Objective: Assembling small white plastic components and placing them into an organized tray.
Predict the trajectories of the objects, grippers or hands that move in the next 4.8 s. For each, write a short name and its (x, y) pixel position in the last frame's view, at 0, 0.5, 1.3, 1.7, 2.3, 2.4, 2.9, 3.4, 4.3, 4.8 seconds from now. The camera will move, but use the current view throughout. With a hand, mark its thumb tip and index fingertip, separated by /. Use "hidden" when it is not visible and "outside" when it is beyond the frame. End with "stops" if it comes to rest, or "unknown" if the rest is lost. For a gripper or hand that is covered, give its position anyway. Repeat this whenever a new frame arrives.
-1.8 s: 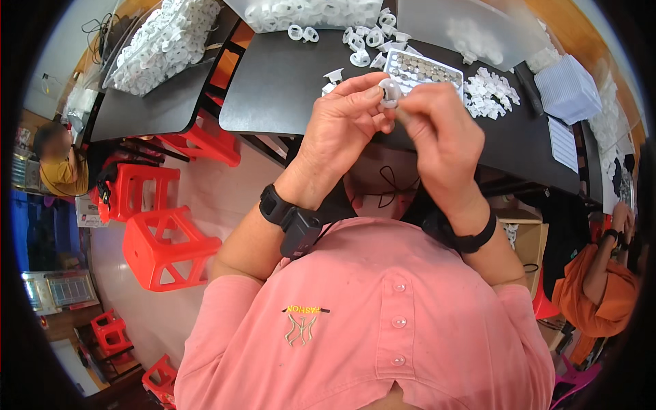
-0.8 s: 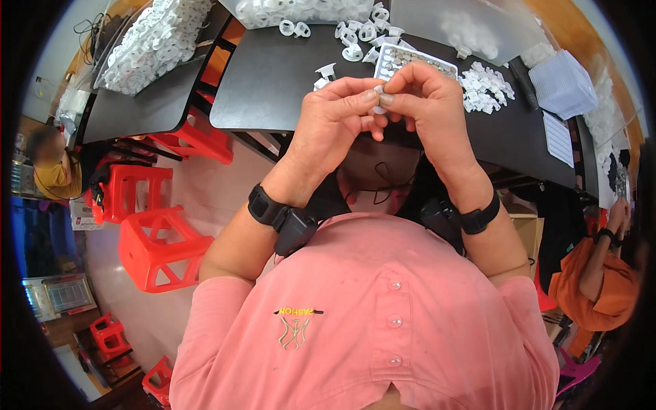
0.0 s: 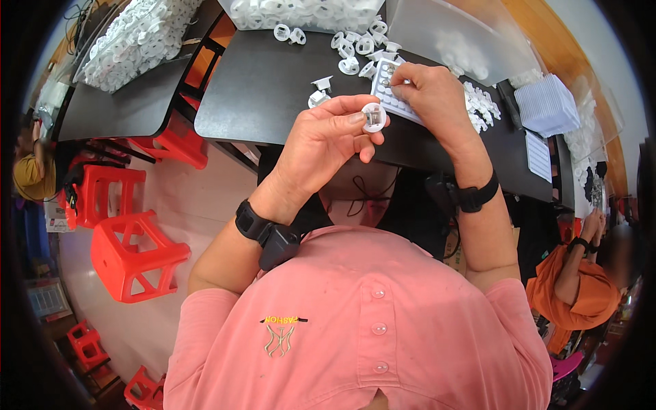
round white plastic LED housing: (373, 117) (368, 100) (360, 88) (365, 95) (380, 107) (378, 106) (378, 108) (378, 112) (382, 112) (367, 82)
small silver button battery: hidden hidden (329, 149) (331, 148) (384, 99) (379, 100) (380, 107) (380, 111) (384, 111) (377, 100)
left hand: (356, 112)/(375, 100) (353, 93)/(364, 85) (335, 78)/(356, 80) (347, 85)/(361, 81) (364, 96)/(384, 93) (365, 94)/(384, 93) (367, 97)/(383, 99) (365, 97)/(384, 100) (372, 99)/(385, 101) (348, 81)/(370, 80)
right hand: (400, 87)/(400, 84) (355, 156)/(355, 156) (347, 154)/(344, 147) (342, 156)/(340, 146) (394, 105)/(397, 93) (389, 111)/(389, 100) (385, 109)/(388, 107) (389, 115)/(391, 113) (394, 115)/(393, 108) (355, 133)/(344, 117)

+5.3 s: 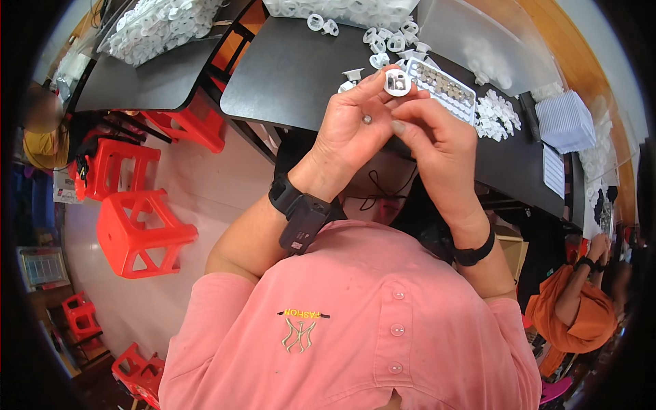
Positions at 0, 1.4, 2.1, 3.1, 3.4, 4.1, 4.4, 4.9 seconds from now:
round white plastic LED housing: (397, 83) (408, 96) (411, 98) (404, 95) stops
small silver button battery: (367, 119) (411, 94) (411, 98) hidden hidden hidden hidden hidden
left hand: (375, 70)/(397, 69) (394, 83)/(407, 83) (399, 85)/(410, 86) (394, 81)/(404, 84) (395, 87)/(407, 91) (390, 81)/(409, 91) stops
right hand: (398, 127)/(400, 118) (422, 103)/(423, 94) (419, 103)/(422, 98) (409, 92)/(412, 98) (405, 94)/(412, 102) (417, 89)/(415, 93) (419, 91)/(417, 93) (419, 88)/(418, 89)

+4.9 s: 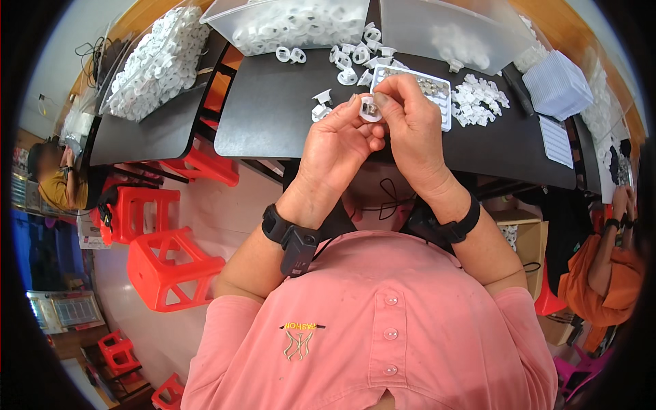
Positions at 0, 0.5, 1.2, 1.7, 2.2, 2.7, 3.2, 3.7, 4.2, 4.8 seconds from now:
left hand: (351, 95)/(371, 101) (340, 95)/(367, 98) (344, 94)/(363, 100) (353, 98)/(371, 99) (354, 97)/(373, 103) (354, 97)/(374, 102) (357, 99)/(375, 105) (356, 95)/(374, 101) (362, 104)/(377, 100) (382, 123)/(379, 99)
right hand: (381, 95)/(381, 96) (377, 95)/(378, 95) (378, 109)/(382, 106) (378, 108)/(384, 109) (373, 104)/(380, 110) (369, 104)/(378, 107) (382, 110)/(384, 112) (374, 101)/(376, 103) (385, 109)/(383, 109) (396, 116)/(396, 112)

